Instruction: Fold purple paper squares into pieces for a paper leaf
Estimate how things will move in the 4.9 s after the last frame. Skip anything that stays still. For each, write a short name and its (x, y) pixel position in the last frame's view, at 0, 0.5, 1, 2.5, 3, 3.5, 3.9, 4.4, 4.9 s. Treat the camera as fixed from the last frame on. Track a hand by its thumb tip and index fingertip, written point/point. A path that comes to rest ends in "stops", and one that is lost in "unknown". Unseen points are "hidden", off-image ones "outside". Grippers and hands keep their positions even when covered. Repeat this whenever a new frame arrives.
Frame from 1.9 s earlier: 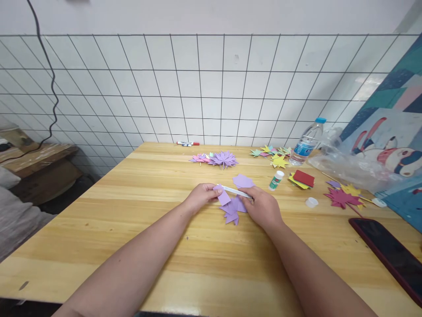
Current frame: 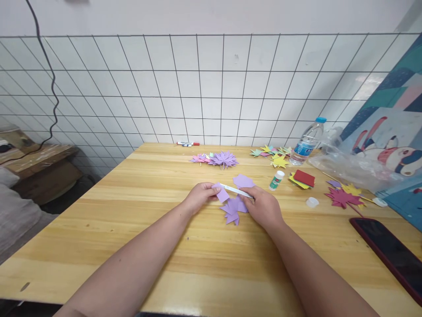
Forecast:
white ballpoint pen: (239, 191) (239, 192) (239, 191) (238, 191) (238, 191) (238, 191) (237, 192) (246, 188) (255, 185)
left hand: (222, 189)/(223, 190) (224, 189)/(225, 192) (223, 189)/(224, 192) (224, 191)/(225, 193) (225, 192)/(225, 194) (224, 192)/(225, 194) (225, 193)/(225, 195) (227, 196)/(228, 198) (225, 189)/(227, 190)
right hand: (243, 196)/(240, 189) (244, 195)/(240, 189) (245, 195)/(241, 189) (244, 196)/(240, 189) (244, 195)/(240, 190) (243, 195)/(239, 190) (243, 196)/(239, 190) (242, 195)/(241, 186) (256, 190)/(255, 193)

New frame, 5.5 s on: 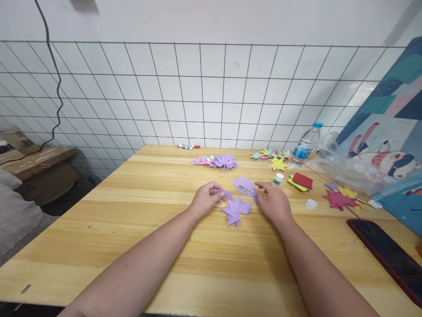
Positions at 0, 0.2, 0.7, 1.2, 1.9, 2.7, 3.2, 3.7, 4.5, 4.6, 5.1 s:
small folded purple paper: (226, 195) (230, 200) (230, 201) (230, 204) (231, 203) (230, 203) stops
left hand: (228, 194)/(223, 192) (232, 197)/(227, 196) (233, 199)/(229, 198) (231, 201)/(230, 201) (230, 203)/(231, 203) (230, 202)/(230, 203) stops
right hand: (258, 191)/(255, 185) (243, 195)/(237, 191) (238, 201)/(234, 203) (237, 203)/(233, 204) (238, 205)/(236, 207) (238, 204)/(235, 202) (241, 200)/(236, 198) (236, 202)/(228, 202) (237, 201)/(230, 200) (237, 201)/(230, 200) (236, 204)/(233, 204)

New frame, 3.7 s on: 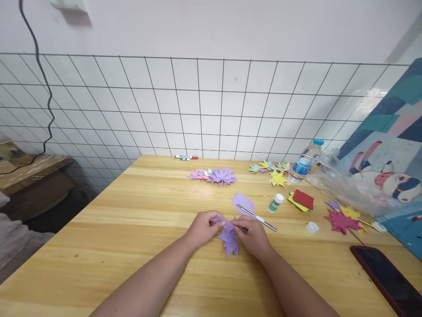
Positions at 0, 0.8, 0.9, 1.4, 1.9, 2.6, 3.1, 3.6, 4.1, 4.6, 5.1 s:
left hand: (225, 223)/(226, 223) (227, 223)/(228, 224) (227, 224)/(228, 224) (226, 223)/(226, 224) (225, 222)/(226, 224) (227, 227)/(228, 226) (227, 228)/(228, 228) (226, 227)/(228, 227) (225, 224)/(227, 226) (226, 227)/(228, 228) (228, 229)/(231, 231)
right hand: (234, 225)/(226, 224) (235, 224)/(228, 223) (235, 224)/(228, 222) (235, 227)/(232, 227) (236, 226)/(230, 225) (237, 227)/(232, 227) (236, 228)/(234, 229) (236, 229)/(234, 230) (236, 227)/(230, 225) (234, 229)/(233, 230) (235, 229)/(230, 230)

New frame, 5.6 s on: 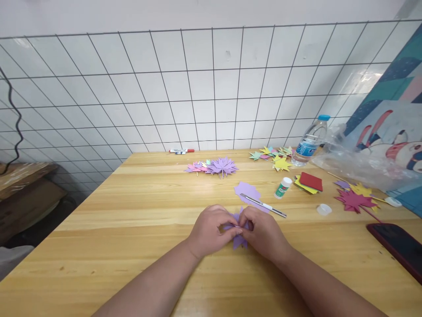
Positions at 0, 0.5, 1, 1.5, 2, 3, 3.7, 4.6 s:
small folded purple paper: (236, 226) (235, 218) (236, 217) (224, 206) (216, 197) (225, 202) (234, 209) (226, 205)
green and white glue stick: (283, 188) (283, 188) (283, 188) (283, 188) (283, 188) (283, 188) (283, 188) (253, 208)
left hand: (241, 230)/(242, 228) (232, 219)/(237, 219) (235, 222)/(239, 224) (224, 203)/(222, 203) (216, 196)/(214, 196) (223, 202)/(221, 204) (231, 207)/(229, 210) (226, 200)/(225, 202)
right hand: (240, 228)/(242, 229) (240, 220)/(234, 221) (242, 217)/(240, 222) (257, 205)/(254, 192) (280, 196)/(313, 180) (254, 203)/(252, 189) (234, 211)/(235, 219) (249, 210)/(251, 202)

